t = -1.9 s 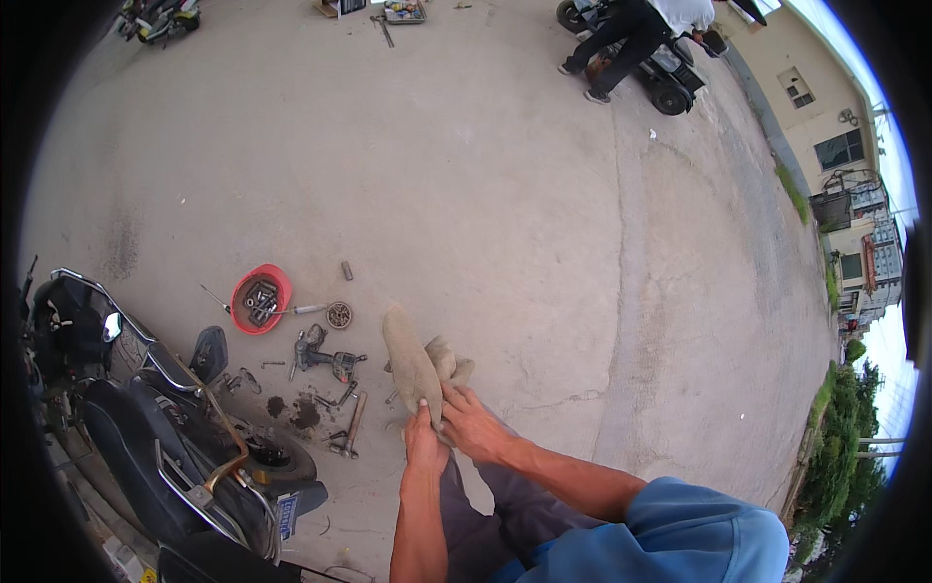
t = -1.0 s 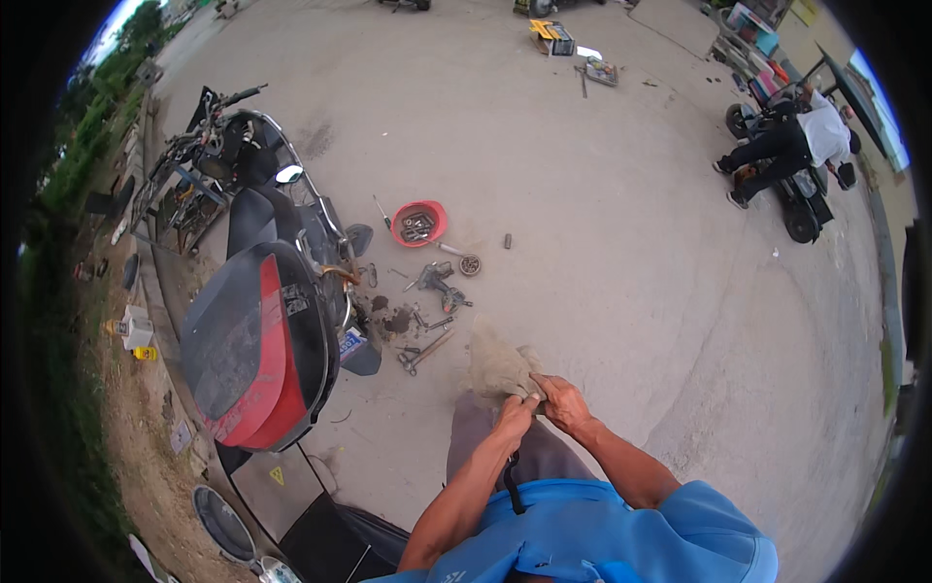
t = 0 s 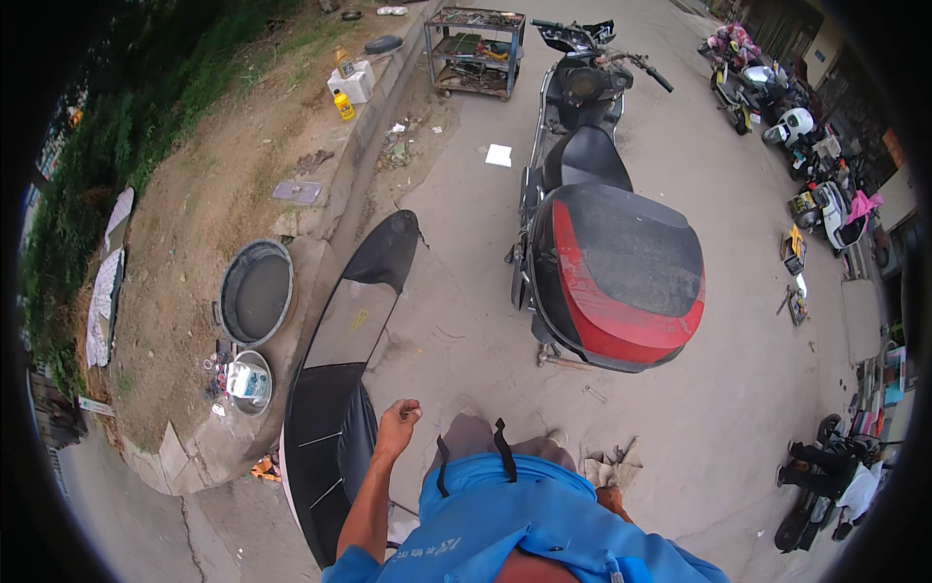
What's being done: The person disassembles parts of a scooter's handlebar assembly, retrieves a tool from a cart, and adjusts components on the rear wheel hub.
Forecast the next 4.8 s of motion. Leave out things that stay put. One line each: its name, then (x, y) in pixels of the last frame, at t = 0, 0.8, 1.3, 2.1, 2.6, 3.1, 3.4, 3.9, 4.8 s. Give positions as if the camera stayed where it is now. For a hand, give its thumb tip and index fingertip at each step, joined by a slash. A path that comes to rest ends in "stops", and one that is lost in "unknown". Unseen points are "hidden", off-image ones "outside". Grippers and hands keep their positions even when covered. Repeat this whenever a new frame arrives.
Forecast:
left hand: (419, 411)/(417, 406) (418, 218)/(414, 209) (484, 127)/(485, 119) (533, 46)/(533, 29) (541, 53)/(542, 37) (541, 54)/(542, 39) (540, 55)/(541, 41) stops
right hand: (591, 492)/(594, 496) (539, 430)/(539, 439) (535, 285)/(533, 294) (564, 82)/(579, 79) (565, 46)/(576, 40) stops

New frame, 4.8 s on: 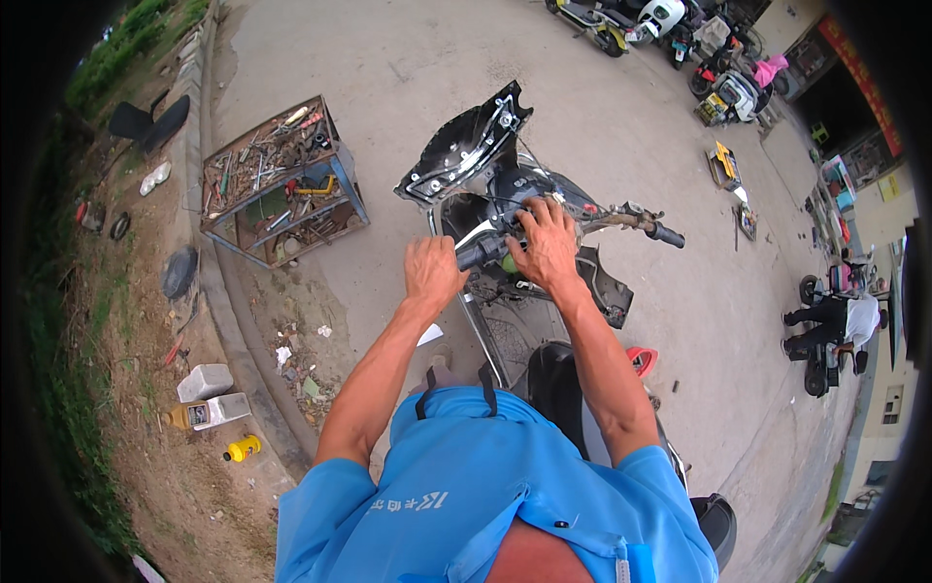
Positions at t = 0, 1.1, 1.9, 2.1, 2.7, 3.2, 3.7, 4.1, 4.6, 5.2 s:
silver brake lever: (473, 233) (469, 227) (471, 226) (471, 227) (473, 227) (472, 227) (472, 227) (471, 227) (431, 235) (431, 235)
left hand: (464, 273)/(449, 250) (464, 259)/(445, 234) (467, 269)/(451, 234) (466, 269)/(450, 233) (469, 271)/(452, 232) (470, 271)/(451, 232) (467, 271)/(449, 232) (466, 270)/(448, 231) (476, 266)/(464, 226) (506, 233)/(504, 218)
right hand: (512, 241)/(519, 215) (511, 236)/(520, 214) (509, 224)/(523, 215) (510, 224)/(525, 217) (515, 223)/(530, 215) (543, 219)/(533, 204) (540, 220)/(527, 211) stops

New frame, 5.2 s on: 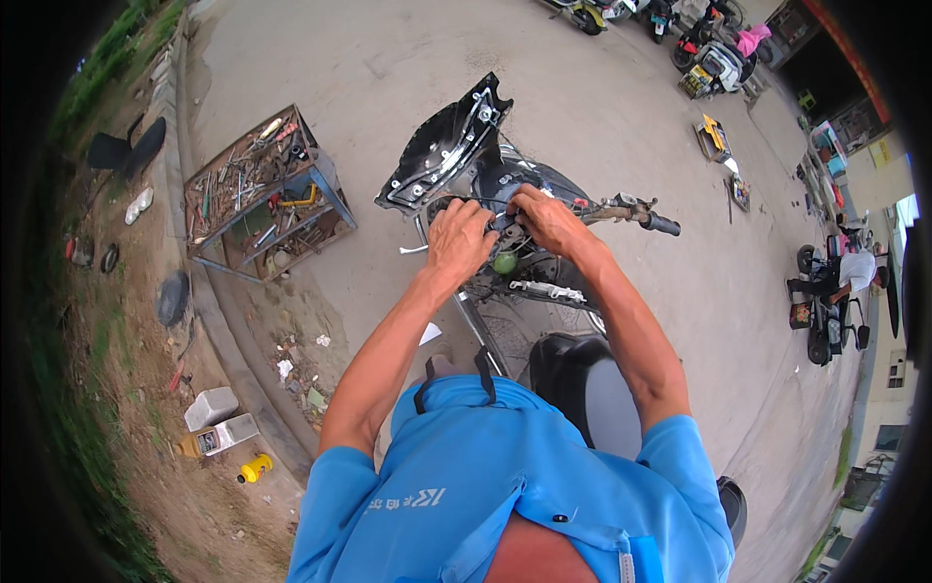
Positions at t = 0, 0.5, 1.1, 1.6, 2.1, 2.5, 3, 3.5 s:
silver brake lever: (422, 248) (422, 248) (422, 248) (422, 248) (422, 248) (422, 248) (450, 241) (455, 245)
left hand: (494, 237)/(490, 221) (494, 232)/(489, 221) (497, 219)/(492, 215) (492, 223)/(487, 221) (492, 224)/(484, 223) (459, 286)/(426, 244) (449, 285)/(426, 255) (450, 269)/(427, 246)
right hand: (524, 220)/(515, 210) (525, 222)/(513, 209) (520, 208)/(519, 202) (513, 211)/(513, 205) (518, 217)/(516, 217) (495, 254)/(511, 227) (491, 257)/(508, 224) (496, 250)/(507, 222)

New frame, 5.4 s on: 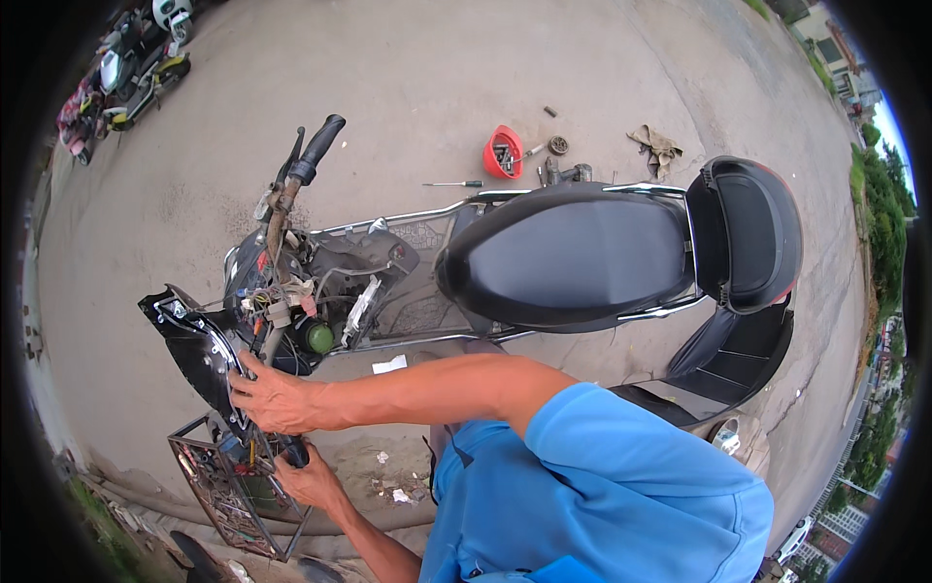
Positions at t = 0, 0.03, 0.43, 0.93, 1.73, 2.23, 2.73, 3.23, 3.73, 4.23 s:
left hand: (305, 443)/(285, 454) (303, 443)/(280, 453) (293, 433)/(261, 436) (300, 421)/(256, 429) (566, 346)/(551, 332) (628, 372)/(619, 366) (693, 328)/(684, 333) (708, 274)/(700, 280) (683, 203)/(676, 207) (636, 213)/(630, 214)
right hand: (267, 417)/(258, 401) (266, 419)/(257, 403) (250, 410)/(247, 396) (459, 415)/(471, 399) (792, 340)/(795, 340) (799, 265)/(797, 263) (769, 175)/(765, 174) (704, 142)/(701, 142) (643, 155)/(640, 155) (605, 183)/(603, 183)

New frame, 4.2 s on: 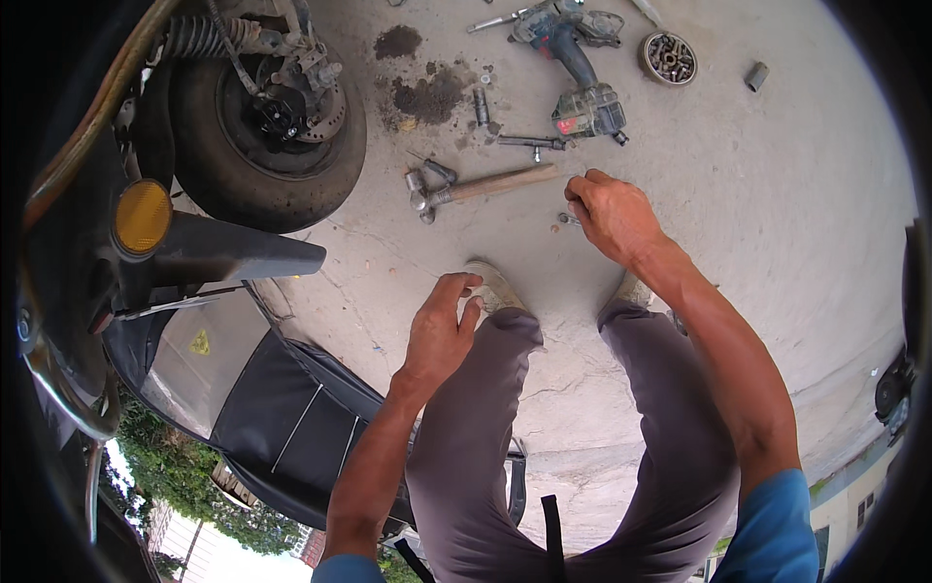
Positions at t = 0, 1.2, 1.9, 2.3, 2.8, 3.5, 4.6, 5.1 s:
small steel wrench: outside outside outside outside outside (430, 19) (311, 184) (462, 149)
left hand: (475, 302)/(474, 282) (436, 165)/(435, 153) (439, 165)/(441, 155) (445, 165)/(443, 153) (427, 188)/(424, 176) (435, 181)/(432, 167) (436, 181)/(433, 167) (425, 178)/(424, 165)
right hand: (575, 206)/(576, 201) (318, 117)/(315, 102) (319, 124)/(335, 101) (475, 34)/(479, 28) outside (440, 20)/(445, 13) (325, 122)/(346, 123) (486, 130)/(496, 117)

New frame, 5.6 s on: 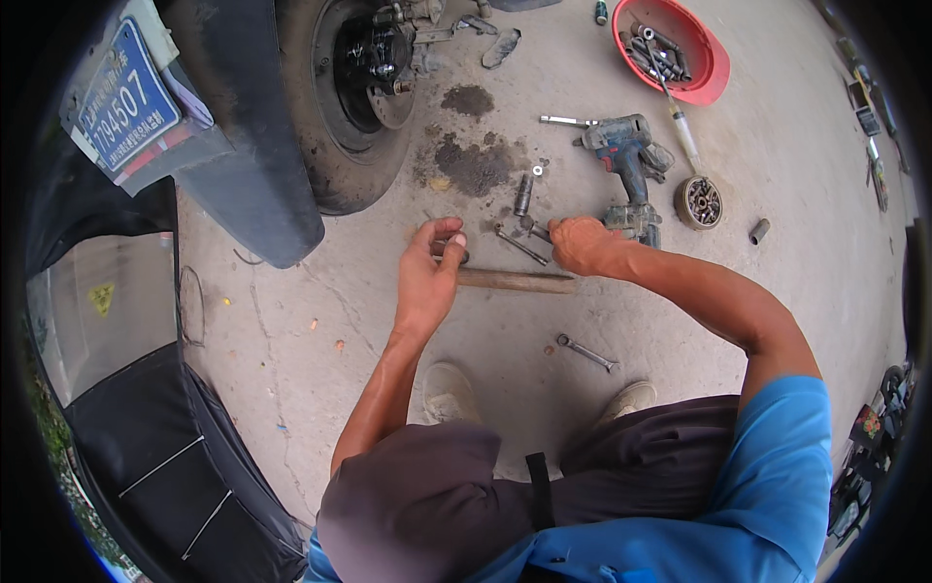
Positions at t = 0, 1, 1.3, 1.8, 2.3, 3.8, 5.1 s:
long black socket wrench: (550, 236) (413, 76) (547, 128) (518, 266) stops
slim dark socket bit: (639, 265) (639, 265) (639, 265) (639, 265) (648, 263) (412, 66) (569, 246)
left hand: (460, 238)/(459, 225) (474, 241)/(475, 231) (468, 236)/(471, 226) (503, 245)/(502, 232) (507, 233)/(506, 223) (422, 67)/(444, 47) (508, 293)/(500, 277)
right hand: (565, 247)/(565, 237) (417, 72)/(447, 96) (549, 143)/(565, 152) (688, 224)/(693, 225) (654, 283)/(664, 274) (448, 77)/(472, 68) (577, 247)/(591, 242)

